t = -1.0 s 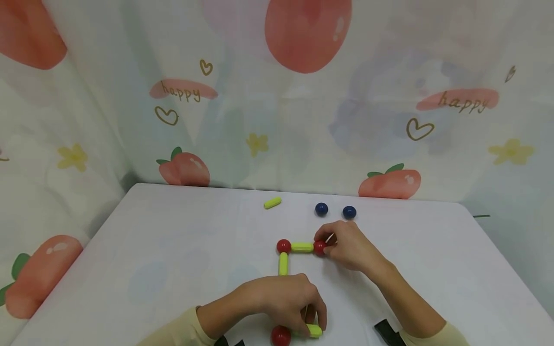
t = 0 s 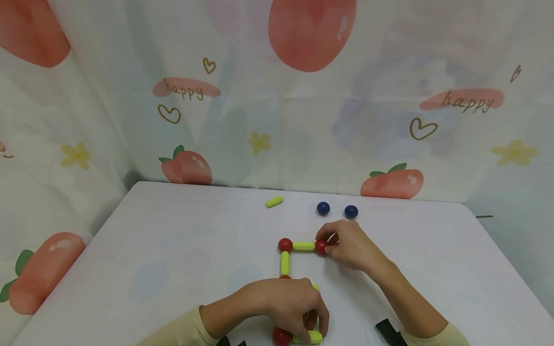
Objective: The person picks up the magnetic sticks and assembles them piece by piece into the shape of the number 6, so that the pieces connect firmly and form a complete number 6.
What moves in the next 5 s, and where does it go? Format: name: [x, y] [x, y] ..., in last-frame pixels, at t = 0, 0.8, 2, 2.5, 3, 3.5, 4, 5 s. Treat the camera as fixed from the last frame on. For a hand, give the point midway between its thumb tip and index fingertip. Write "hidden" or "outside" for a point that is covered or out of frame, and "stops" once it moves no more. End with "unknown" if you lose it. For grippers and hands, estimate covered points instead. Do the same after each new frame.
frame of red balls and yellow-green sticks: [285, 274] [286, 275] [286, 255] [285, 283] stops
left hand: [325, 336] [327, 336] [324, 305] [305, 245] stops

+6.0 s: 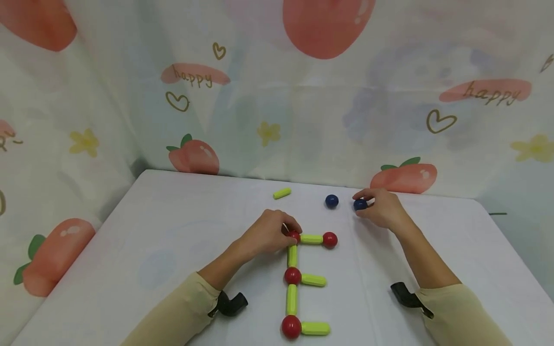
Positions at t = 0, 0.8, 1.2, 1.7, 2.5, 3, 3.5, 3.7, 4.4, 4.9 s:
dark blue magnetic ball: [360, 205] [358, 215] [358, 225] [358, 239] [337, 271] stops
right hand: [364, 205] [362, 216] [364, 226] [362, 241] [340, 277] [333, 282] [332, 284] [332, 285] [332, 277] [332, 279]

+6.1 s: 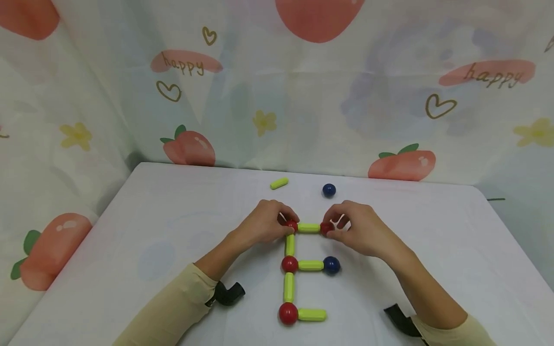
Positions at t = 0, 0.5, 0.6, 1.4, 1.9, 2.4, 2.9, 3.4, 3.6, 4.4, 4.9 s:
yellow-green magnetic stick: [279, 183] [279, 183] [279, 183] [281, 182] [282, 182] [282, 182] [282, 183] [285, 186] [286, 189] [290, 212] [299, 225]
left hand: [306, 227] [306, 227] [306, 227] [298, 195] [293, 182] [293, 181] [293, 182] [296, 186] [298, 188] [301, 208] [312, 222]

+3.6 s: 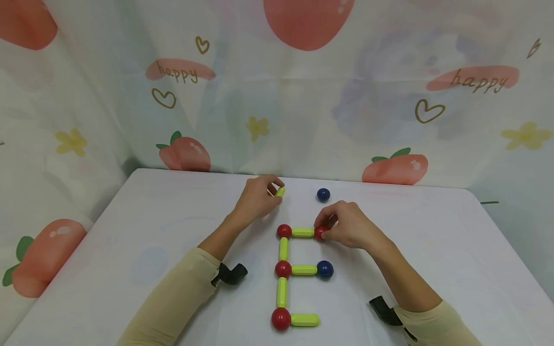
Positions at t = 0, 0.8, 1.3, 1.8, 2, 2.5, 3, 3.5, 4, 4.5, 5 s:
yellow-green magnetic stick: [280, 193] [283, 215] [291, 228] [303, 246] [309, 254] [320, 271] [327, 286] [330, 290] [329, 290] [326, 292] [326, 294]
frame of red balls and yellow-green sticks: [283, 269] [283, 268] [283, 269] [283, 270] [284, 277] [284, 240] [284, 249] [282, 258] [282, 259] [281, 259] [283, 249]
left hand: [292, 192] [295, 212] [305, 225] [316, 243] [321, 249] [333, 266] [338, 279] [340, 283] [337, 283] [334, 286] [331, 285]

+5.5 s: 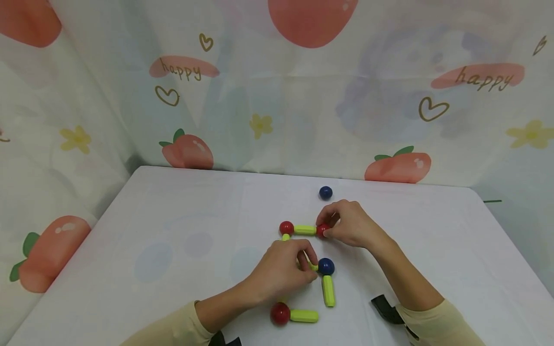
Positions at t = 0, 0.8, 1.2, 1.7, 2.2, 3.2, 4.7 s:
dark blue magnetic ball: [325, 193] [325, 193] [325, 193] [325, 193] [327, 197] [338, 208] [329, 296]
frame of red balls and yellow-green sticks: [286, 237] [287, 265] [287, 265] [287, 265] [287, 265] [287, 265] [286, 257]
left hand: [325, 270] [300, 268] [299, 268] [300, 268] [300, 269] [301, 268] [301, 260]
right hand: [329, 229] [329, 230] [330, 226] [335, 195] [334, 194] [344, 207] [335, 299]

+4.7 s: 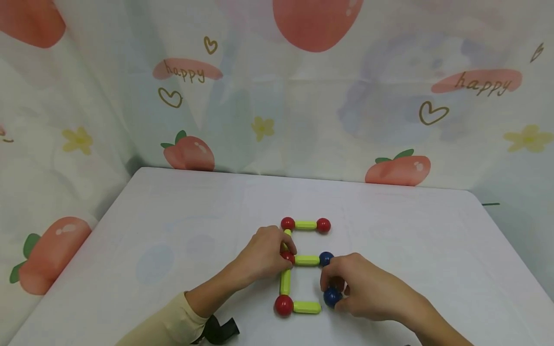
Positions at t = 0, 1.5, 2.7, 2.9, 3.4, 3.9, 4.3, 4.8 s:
left hand: [304, 261] [304, 259] [300, 309] stops
right hand: [338, 301] [334, 306] [332, 262] stops

